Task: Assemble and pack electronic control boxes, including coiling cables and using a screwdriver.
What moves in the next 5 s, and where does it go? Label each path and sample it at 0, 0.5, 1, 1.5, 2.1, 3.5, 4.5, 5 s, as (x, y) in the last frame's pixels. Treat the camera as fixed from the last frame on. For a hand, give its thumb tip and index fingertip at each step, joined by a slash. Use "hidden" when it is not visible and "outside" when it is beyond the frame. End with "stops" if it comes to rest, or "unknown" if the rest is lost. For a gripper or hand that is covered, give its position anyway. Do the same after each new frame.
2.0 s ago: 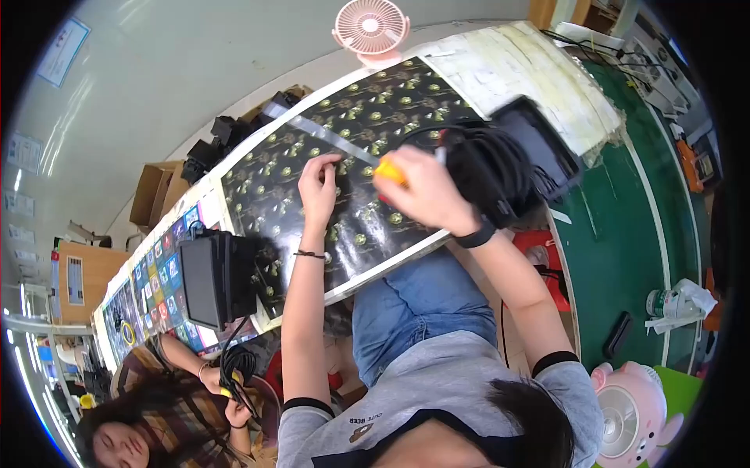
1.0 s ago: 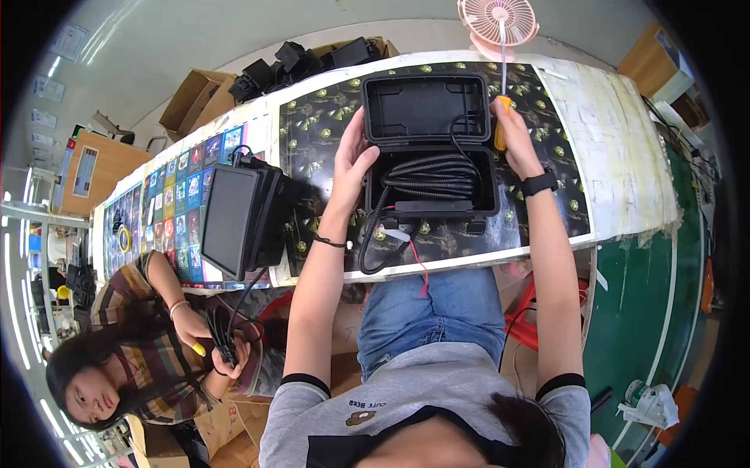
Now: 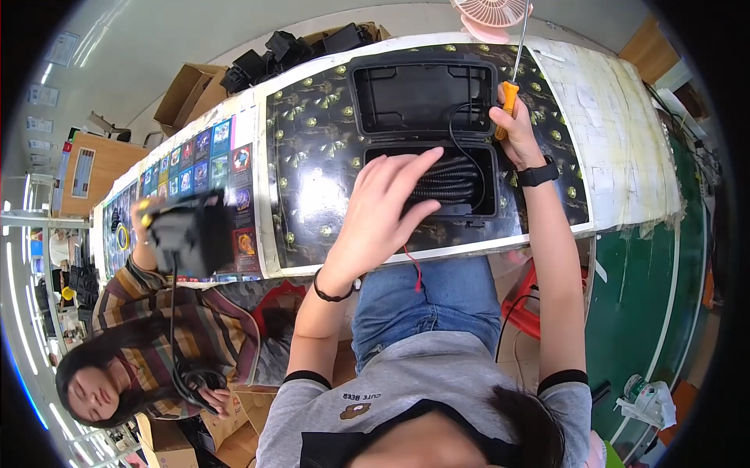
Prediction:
black control box with solar panel lid: (427, 140) (423, 148) (426, 149) (424, 147) (420, 145) (423, 151) (430, 146) (423, 156)
coiled black cable: (436, 181) (244, 184) (257, 218) stops
left hand: (432, 207)/(433, 149) (250, 226)/(214, 223) (375, 251)/(385, 234) (381, 255)/(398, 247) (377, 204)/(393, 171) (406, 229)/(387, 206) (471, 232)/(475, 215) (465, 229)/(473, 218)
right hand: (485, 106)/(494, 95) (484, 110)/(496, 100) (487, 110)/(497, 99) (485, 115)/(497, 102) (480, 116)/(495, 102) (481, 116)/(491, 98) (521, 102)/(497, 79) (532, 121)/(504, 100)

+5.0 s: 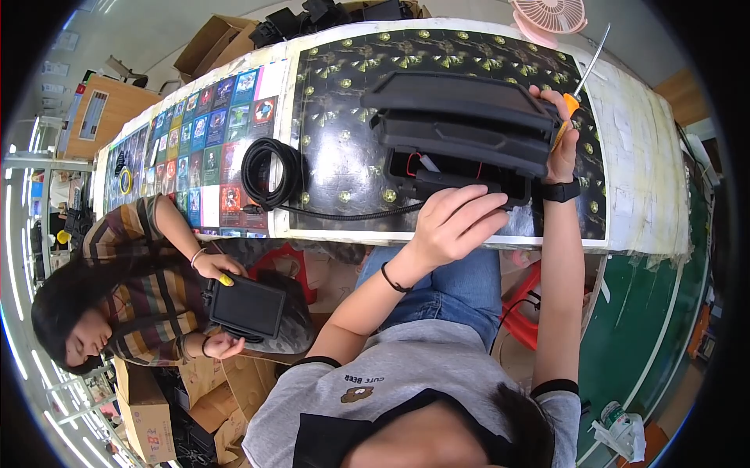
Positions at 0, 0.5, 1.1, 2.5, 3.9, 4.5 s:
yellow-handled screwdriver: (572, 101) (571, 99) (575, 120) (556, 96) (531, 95) (531, 93)
black control box with solar panel lid: (462, 138) (459, 136) (452, 143) (462, 127) (453, 95) (448, 91)
left hand: (491, 220)/(502, 210) (423, 187)/(398, 186) (407, 188)/(385, 186) (459, 97)/(442, 82) (474, 111)/(477, 86) (478, 108)/(501, 72)
right hand: (574, 129)/(549, 102) (557, 119)/(555, 111) (560, 149)/(554, 126) (541, 92)/(532, 93) (510, 98)/(503, 88) (512, 96)/(503, 88)

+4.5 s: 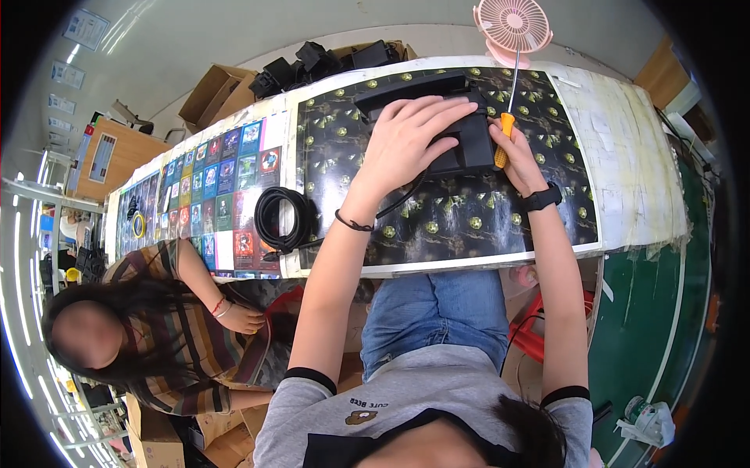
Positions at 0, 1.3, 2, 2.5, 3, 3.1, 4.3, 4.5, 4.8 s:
yellow-handled screwdriver: (507, 117) (503, 122) (503, 117) (510, 117) (477, 124) (475, 121) (440, 138) stops
black control box with solar panel lid: (431, 129) (406, 151) (406, 150) (404, 131) (383, 96) (385, 95) (358, 97) stops
left hand: (457, 140)/(472, 104) (511, 146)/(479, 134) (504, 144)/(487, 111) (418, 154)/(404, 116) (389, 99)/(376, 94) (391, 101)/(373, 90) (339, 72)/(344, 71) (336, 73)/(345, 71) (331, 74)/(344, 69)
right hand: (490, 124)/(482, 117) (498, 131)/(485, 124) (494, 131)/(485, 125) (491, 127)/(495, 126) (478, 138)/(492, 107) (483, 139)/(497, 108) (459, 162)/(460, 156) (461, 156)/(458, 149) (459, 159)/(452, 152)

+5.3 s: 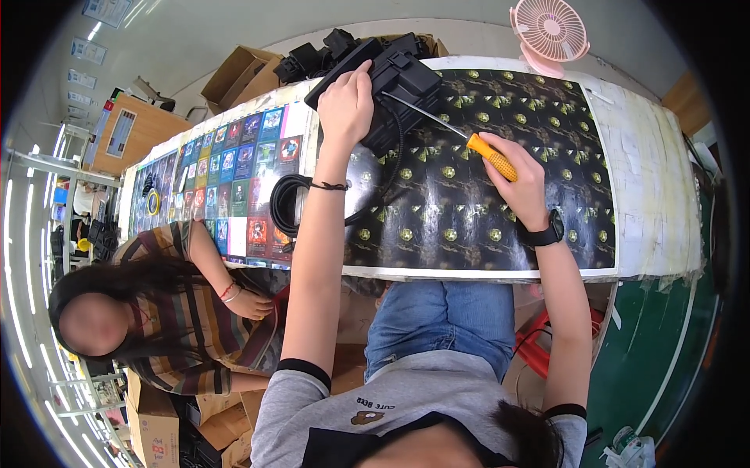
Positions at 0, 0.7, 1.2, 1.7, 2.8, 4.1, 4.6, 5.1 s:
yellow-handled screwdriver: (471, 140) (472, 142) (474, 141) (473, 145) (472, 147) (453, 162) (453, 167) (458, 172)
black control box with solar panel lid: (380, 94) (378, 94) (380, 92) (378, 94) (368, 99) hidden (363, 97) (363, 100)
left hand: (361, 73)/(370, 63) (359, 77)/(366, 64) (360, 77)/(366, 64) (361, 78)/(365, 64) (342, 90)/(347, 72) unknown
right hand: (488, 160)/(486, 134) (493, 162)/(483, 142) (495, 159)/(489, 137) (488, 163)/(486, 140) (487, 160)/(482, 143) (471, 178)/(463, 158) (467, 181)/(463, 158) (478, 175)/(459, 185)

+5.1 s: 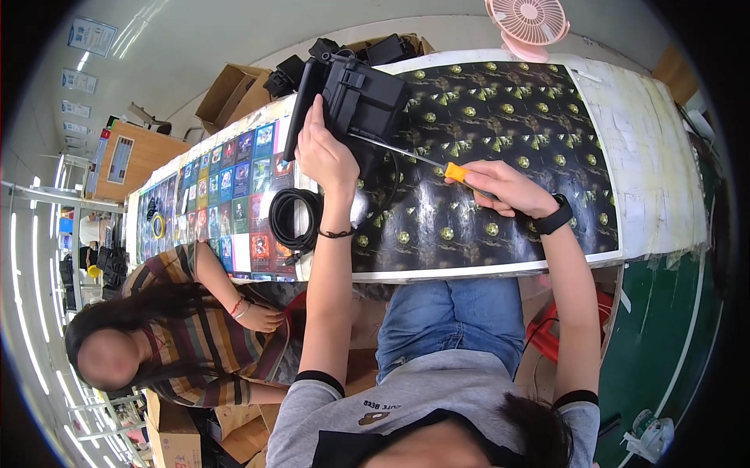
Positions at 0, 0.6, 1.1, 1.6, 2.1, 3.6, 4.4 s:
yellow-handled screwdriver: (449, 171) (547, 106) (535, 120) (543, 127) (561, 121) (571, 120) (579, 130)
black control box with solar panel lid: (347, 110) (393, 125) (442, 146) (444, 145) (455, 151) (457, 163) (289, 164)
left hand: (314, 123)/(320, 96) (351, 136)/(371, 111) (398, 149)/(413, 142) (403, 157)/(420, 144) (458, 204)/(459, 178) (566, 214)/(577, 171) (331, 107)/(314, 101)
right hand: (469, 172)/(452, 183) (522, 122)/(525, 120) (495, 140)/(516, 140) (493, 140)/(514, 136) (513, 133)/(538, 136) (543, 112)/(543, 118) (555, 117)/(557, 126)

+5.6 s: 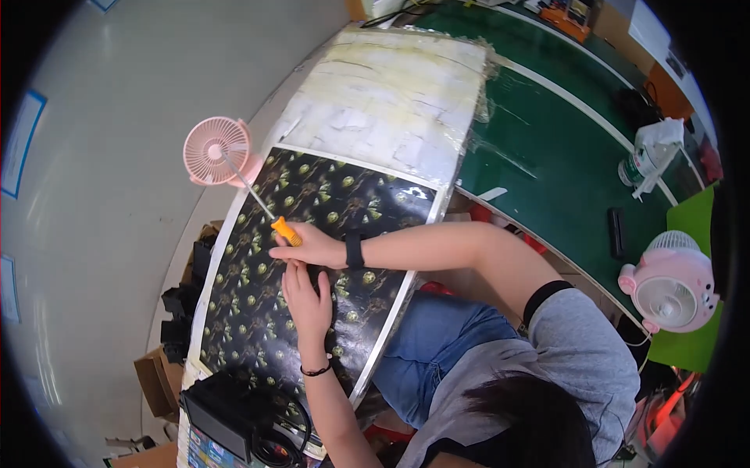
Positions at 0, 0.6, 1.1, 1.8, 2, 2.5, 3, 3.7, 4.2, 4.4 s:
yellow-handled screwdriver: (277, 221) (360, 123) (574, 81) (615, 106) (594, 78) (466, 19) (254, 300) (295, 391) (318, 340) (372, 270)
black control box with cable: (639, 108) (639, 108) (639, 108) (639, 108) (626, 104) (569, 46) (461, 183) (301, 270) (249, 368) (263, 341)
left hand: (322, 275)/(299, 257) (317, 273)/(303, 252) (314, 277)/(301, 255) (315, 276)/(302, 254) (316, 274)/(302, 252) (319, 272)/(305, 250) (278, 280)/(268, 267) (246, 314)/(244, 289) (265, 313)/(255, 281) (275, 309)/(261, 277)
right hand: (271, 252)/(283, 247) (339, 121)/(337, 144) (566, 75)/(575, 84) (604, 104)/(613, 114) (581, 76)/(589, 86) (444, 19)/(440, 25) (256, 324)/(255, 299) (288, 414)/(286, 410) (314, 357)/(328, 363) (361, 273)/(369, 286)

